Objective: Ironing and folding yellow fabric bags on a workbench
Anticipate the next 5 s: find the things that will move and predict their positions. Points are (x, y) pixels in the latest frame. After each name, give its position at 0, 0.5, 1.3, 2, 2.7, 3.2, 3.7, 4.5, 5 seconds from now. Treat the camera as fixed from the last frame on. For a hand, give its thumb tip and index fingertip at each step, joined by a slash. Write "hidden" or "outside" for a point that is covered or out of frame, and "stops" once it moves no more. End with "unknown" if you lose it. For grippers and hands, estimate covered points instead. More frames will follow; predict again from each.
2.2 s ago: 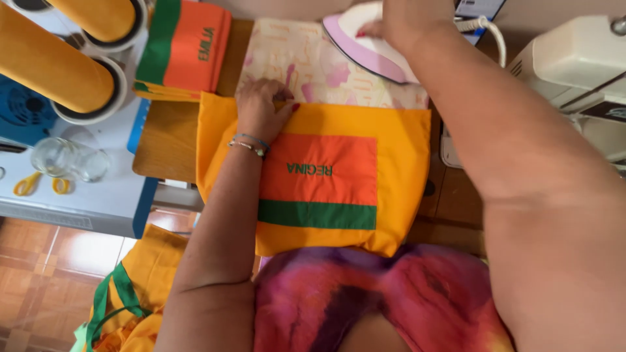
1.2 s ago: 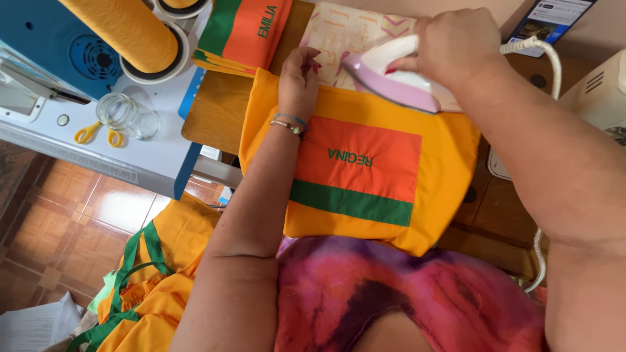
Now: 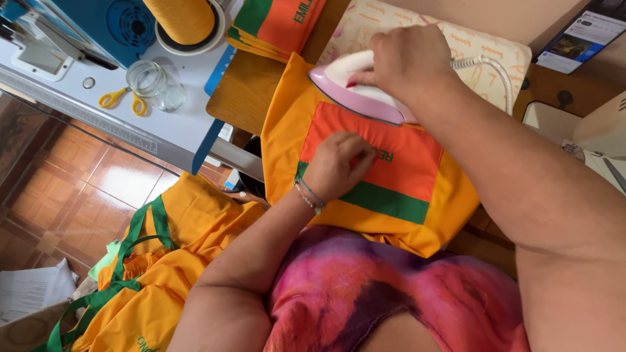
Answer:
white and lilac clothes iron: (367, 88) (390, 87) (443, 55) (451, 52) (444, 52) (443, 52) (429, 59) (447, 74) (483, 3)
left hand: (374, 152)/(369, 155) (373, 153)/(378, 135) (374, 153)/(374, 135) (375, 149)/(374, 130) (373, 150)/(372, 131) (372, 151)/(372, 131) (374, 150)/(376, 132) (376, 151)/(376, 143) (375, 155)/(376, 152)
right hand: (343, 84)/(386, 56) (369, 84)/(403, 60) (424, 25)/(431, 4) (467, 46)/(471, 24) (448, 57)/(481, 44) (451, 57)/(475, 39) (411, 18)/(443, 32) (432, 49)/(468, 45) outside

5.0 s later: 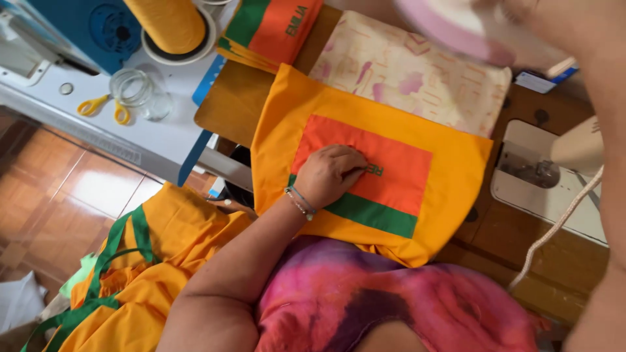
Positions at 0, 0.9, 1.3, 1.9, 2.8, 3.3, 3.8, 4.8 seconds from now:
white and lilac clothes iron: (469, 27) (350, 96) (431, 103) (367, 137) (362, 138) (361, 138) (445, 98) (382, 130)
left hand: (365, 170)/(367, 166) (366, 180)/(340, 186) (362, 176)/(329, 182) (300, 135)/(284, 163) (299, 132)/(280, 159) (300, 133)/(276, 156) (301, 136)/(279, 159) (294, 135)/(277, 163)
right hand: (479, 14)/(504, 15) (330, 69)/(371, 67) (417, 67)/(452, 73) (357, 122)/(386, 108) (350, 122)/(383, 108) (343, 122)/(387, 118) (438, 65)/(490, 59) (366, 106)/(410, 108)

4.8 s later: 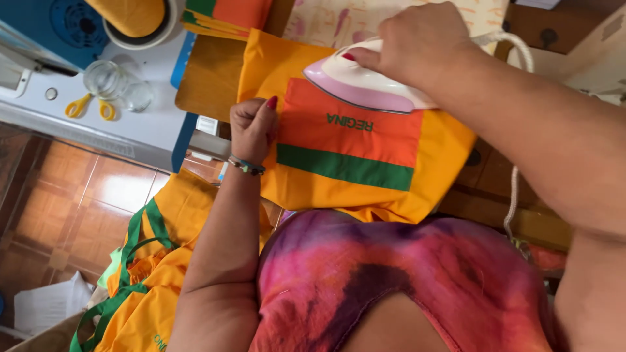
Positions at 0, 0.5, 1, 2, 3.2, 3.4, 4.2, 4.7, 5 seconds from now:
white and lilac clothes iron: (367, 78) (390, 38) outside outside stops
yellow fabric bag with REGINA pocket: (349, 132) (352, 130) (349, 128) (346, 128) (316, 121) stops
left hand: (274, 99)/(264, 132) (279, 99)/(270, 132) (284, 98)/(272, 130) (238, 58)/(235, 62) (397, 109)/(411, 89) (399, 108)/(410, 87) (417, 117)/(428, 83) (424, 113)/(437, 80) (423, 104)/(439, 72)

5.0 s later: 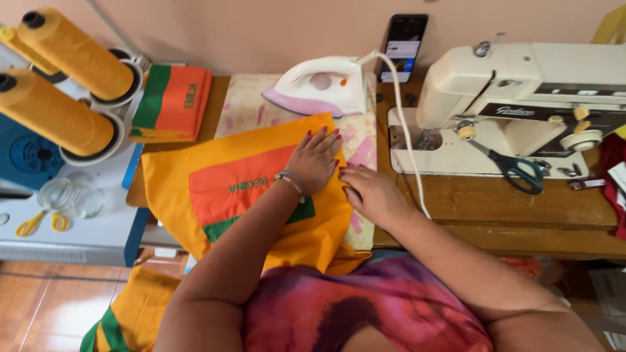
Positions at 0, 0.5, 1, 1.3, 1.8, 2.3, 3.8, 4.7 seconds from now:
white and lilac clothes iron: (319, 88) (319, 88) (317, 69) (328, 122) (360, 174) (319, 129) hidden (340, 92)
left hand: (337, 163)/(341, 138) (293, 163)/(288, 141) (270, 164)/(275, 143) (279, 162)/(272, 140) (280, 166)/(268, 140) (278, 167)/(264, 138) (176, 207)/(175, 197) (189, 254)/(191, 248)
right hand: (346, 189)/(340, 177) (337, 111)/(323, 102) (317, 78)/(326, 65) (319, 106)/(334, 93) (344, 156)/(361, 151) (302, 111)/(320, 108) unknown

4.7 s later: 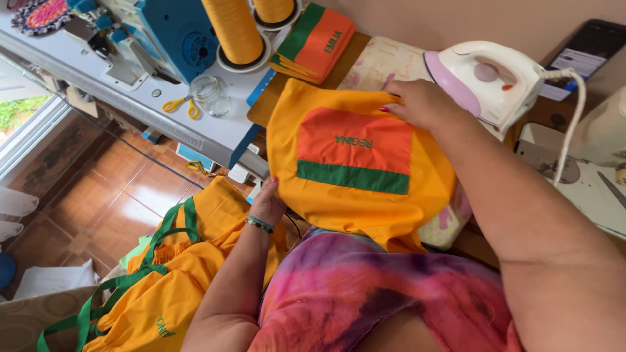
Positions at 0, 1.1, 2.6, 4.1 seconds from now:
yellow fabric bag with REGINA pocket: (354, 158) (392, 186) (384, 183) (382, 181)
left hand: (278, 178)/(280, 174) (311, 115)/(310, 111) (308, 119)/(305, 119) (368, 104)/(358, 99)
right hand: (386, 109)/(386, 98) (467, 183)/(470, 165) (402, 125)/(415, 99) (415, 101)/(419, 93)

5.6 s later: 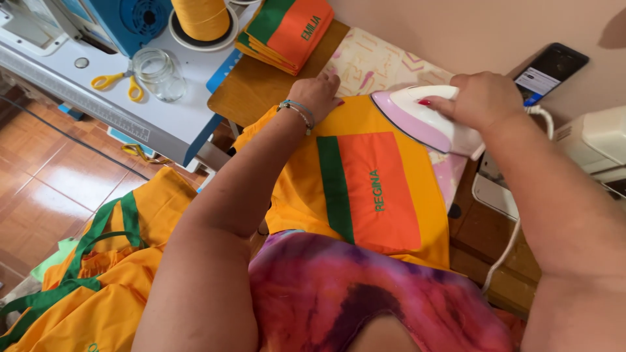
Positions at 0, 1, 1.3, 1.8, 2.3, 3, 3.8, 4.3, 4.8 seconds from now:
white and lilac clothes iron: (430, 117) (359, 105) (335, 104) (417, 102) (352, 126) (393, 146) (357, 144) (388, 137) hidden
left hand: (342, 100)/(331, 88) (277, 99)/(268, 104) (274, 98)/(262, 104) (276, 95)/(266, 105) (277, 93)/(268, 101) (283, 107)/(257, 105) (283, 104)/(256, 107) (282, 103)/(257, 107) (282, 104)/(265, 110)
right hand: (423, 103)/(454, 95) (355, 100)/(382, 84) (330, 94)/(361, 82) (416, 98)/(444, 87) (348, 120)/(381, 100) (391, 144)/(420, 132) (351, 143)/(381, 124) (382, 131)/(416, 121) unknown

